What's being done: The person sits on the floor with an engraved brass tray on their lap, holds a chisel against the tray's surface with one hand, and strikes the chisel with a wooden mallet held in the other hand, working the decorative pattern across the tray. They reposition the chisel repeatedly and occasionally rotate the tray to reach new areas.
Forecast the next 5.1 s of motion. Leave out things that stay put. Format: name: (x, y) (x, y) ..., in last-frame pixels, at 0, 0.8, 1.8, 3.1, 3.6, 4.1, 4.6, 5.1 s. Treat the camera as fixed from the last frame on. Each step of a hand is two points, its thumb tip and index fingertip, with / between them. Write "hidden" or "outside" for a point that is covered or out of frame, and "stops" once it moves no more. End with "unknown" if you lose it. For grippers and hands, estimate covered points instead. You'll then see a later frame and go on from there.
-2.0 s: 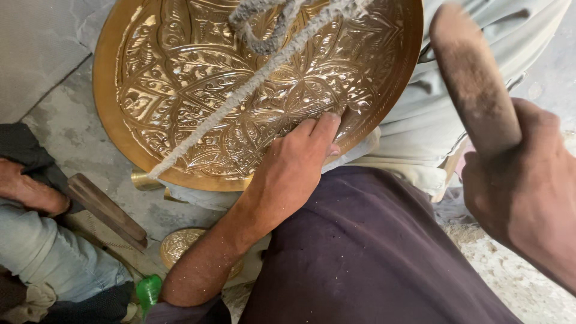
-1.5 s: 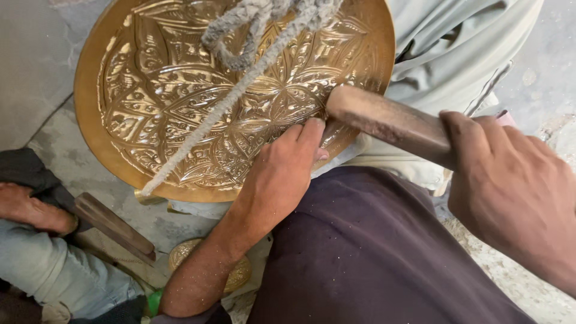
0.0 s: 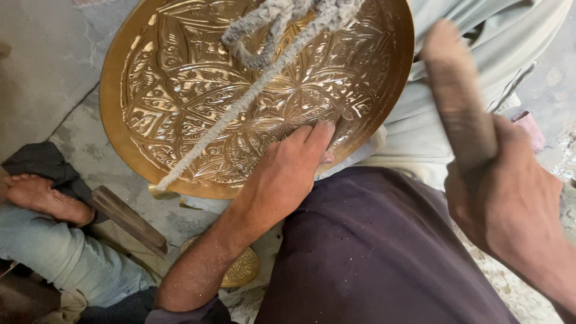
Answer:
large engraved brass tray: (256, 86) (256, 86) (256, 86) (254, 115) (241, 91) stops
wooden mallet stick: (461, 103) (443, 119) (407, 149) (402, 206) (402, 206) (452, 120) outside (458, 71)
small metal chisel: (339, 129) (337, 119) (341, 125) (132, 161) (142, 224) (308, 121) (347, 86) (354, 91)
left hand: (332, 152)/(327, 131) (320, 148)/(322, 138) (318, 151)/(321, 139) (151, 158)/(133, 149) (164, 215)/(141, 206) (334, 137)/(316, 124) (366, 110)/(345, 83) (368, 118)/(346, 89)
right hand: (469, 167)/(483, 121) (471, 176)/(487, 134) (455, 180)/(471, 140) (348, 10)/outside (423, 68)/(429, 67) (448, 149)/(472, 118) (534, 47)/outside (542, 47)/(536, 2)

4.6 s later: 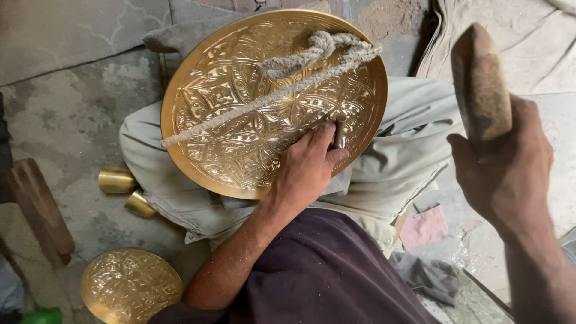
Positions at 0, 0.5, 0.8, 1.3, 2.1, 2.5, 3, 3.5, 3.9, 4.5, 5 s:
wooden mallet stick: (482, 95) (433, 120) (422, 129) (423, 127) (437, 120) (423, 132) (438, 128) (418, 136) (439, 130) (396, 153) (407, 141)
small metal chisel: (339, 133) (345, 137) (338, 141) (338, 142) (338, 142) (337, 143) (335, 146) (335, 146) (335, 145) (332, 151) (332, 151)
left hand: (349, 154)/(338, 130) (349, 159)/(340, 133) (348, 159)/(339, 133) (345, 163)/(334, 141) (343, 163)/(334, 141) (342, 163)/(335, 141) (340, 166)/(332, 143) (338, 167)/(331, 145) (338, 166)/(332, 142) (335, 167)/(330, 148) (333, 167)/(331, 146)
right hand: (457, 140)/(489, 108) (462, 139)/(461, 114) (460, 142)/(469, 111) (450, 157)/(454, 127) (440, 161)/(438, 141) (439, 170)/(443, 142) (434, 172)/(436, 148) (435, 175)/(445, 146) (434, 173)/(443, 145) (427, 182)/(426, 160) (423, 182)/(434, 156)

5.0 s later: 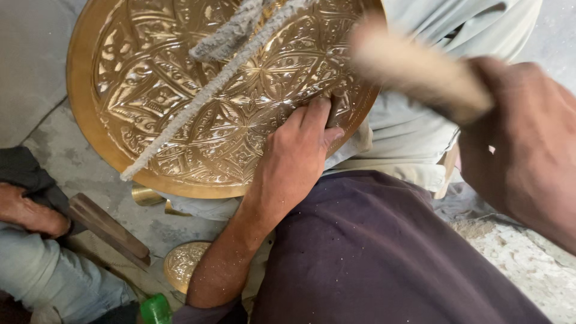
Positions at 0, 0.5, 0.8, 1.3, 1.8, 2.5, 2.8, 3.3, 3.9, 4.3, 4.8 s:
large engraved brass tray: (225, 81) (225, 81) (225, 81) (225, 81) (225, 81) (225, 81) (225, 81) (225, 81) (225, 81) (225, 81) (248, 103)
wooden mallet stick: (427, 74) (458, 57) (451, 69) (402, 101) (395, 111) (408, 101) (404, 105) (416, 98) (445, 93) (480, 137) (408, 308)
small metal chisel: (334, 110) (337, 106) (335, 110) (335, 112) (333, 114) (336, 109) (333, 114) (333, 119) (333, 123) (159, 187) (124, 149)
left hand: (340, 129)/(330, 103) (340, 129)/(329, 103) (341, 132)/(328, 109) (340, 135)/(326, 113) (336, 135)/(325, 114) (338, 139)/(326, 118) (335, 139)/(323, 120) (335, 141)/(325, 121) (330, 143)/(319, 126) (187, 178)/(172, 171) (152, 149)/(135, 140)
right hand: (468, 113)/(479, 71) (468, 97)/(466, 63) (464, 108)/(465, 80) (471, 117)/(478, 74) (467, 118)/(473, 77) (472, 133)/(467, 100) (454, 121)/(451, 105) (464, 134)/(473, 100) (448, 150)/(459, 117) (444, 142)/(479, 116) (353, 45)/(365, 35)

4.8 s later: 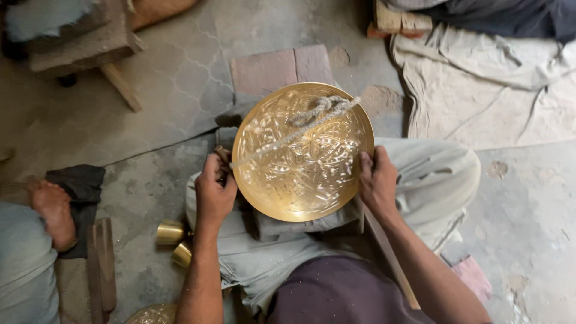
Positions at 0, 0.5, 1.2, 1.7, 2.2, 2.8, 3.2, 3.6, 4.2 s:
wooden mallet stick: (391, 257) (391, 257) (446, 214) (495, 178) (397, 103) (334, 147) (318, 145) (438, 189) (429, 195)
small metal chisel: (222, 158) (221, 159) (218, 236) (244, 209) (243, 207) (245, 204) (247, 201) (238, 224) (292, 186)
left hand: (236, 164)/(230, 156) (231, 160)/(224, 150) (226, 231)/(220, 224) (260, 211)/(253, 207) (260, 208)/(253, 211) (261, 206)/(254, 213) (261, 204)/(256, 207) (246, 219)/(242, 214) (307, 195)/(295, 187)
right hand: (360, 147)/(366, 147) (364, 118)/(362, 121) (368, 221)/(386, 200) (445, 190)/(464, 174) (373, 145)/(385, 127) (314, 169)/(329, 151) (316, 171)/(316, 161) (417, 190)/(427, 188) (411, 203)/(430, 195)

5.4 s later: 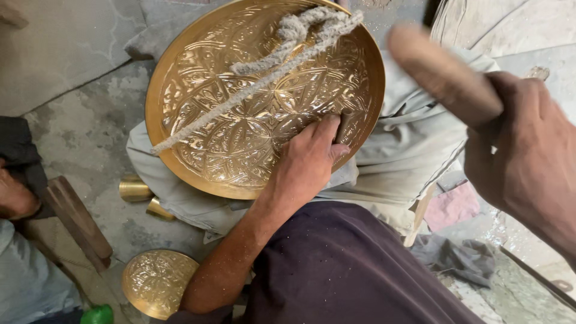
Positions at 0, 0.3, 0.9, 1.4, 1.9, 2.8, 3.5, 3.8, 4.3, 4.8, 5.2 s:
wooden mallet stick: (452, 81) (418, 119) (439, 107) (446, 102) (449, 112) (465, 124) (456, 126) (417, 129) (408, 144) (404, 147) (456, 116)
small metal chisel: (343, 125) (343, 129) (340, 131) (339, 131) (340, 133) (339, 137) (341, 141) (338, 141) (342, 140) (341, 137) (337, 141)
left hand: (350, 149)/(339, 123) (349, 152)/(338, 128) (345, 151)/(337, 128) (343, 153)/(335, 127) (345, 156)/(335, 134) (345, 158)/(337, 132) (342, 161)/(336, 136) (340, 160)/(333, 138) (335, 155)/(333, 136) (334, 156)/(333, 136) (329, 158)/(329, 139)
right hand: (487, 119)/(483, 82) (472, 131)/(476, 99) (470, 144)/(467, 109) (466, 151)/(462, 120) (471, 162)/(478, 128) (462, 169)/(460, 133) (459, 176)/(452, 146) (455, 171)/(468, 132) (458, 174)/(462, 138) (455, 174)/(458, 139) (451, 178)/(467, 143)

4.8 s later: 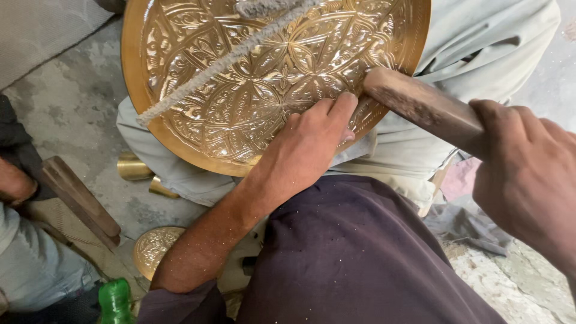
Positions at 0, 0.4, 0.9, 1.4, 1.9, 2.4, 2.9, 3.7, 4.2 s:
wooden mallet stick: (432, 112) (501, 71) (445, 99) (428, 123) (451, 110) (458, 110) (430, 128) (438, 117) (427, 128)
left hand: (352, 125)/(351, 102) (346, 127)/(346, 105) (340, 127)/(342, 108) (336, 128)/(338, 110) (337, 130)/(337, 114) (337, 128)/(339, 113) (340, 127)/(338, 114) (332, 129)/(334, 114) (331, 131)/(334, 115)
right hand: (494, 141)/(501, 100) (489, 146)/(512, 103) (481, 148)/(501, 109) (478, 156)/(482, 121) (467, 165)/(480, 115) (465, 165)/(495, 118) (466, 171)/(478, 127) (463, 172)/(496, 125) (461, 176)/(476, 134)

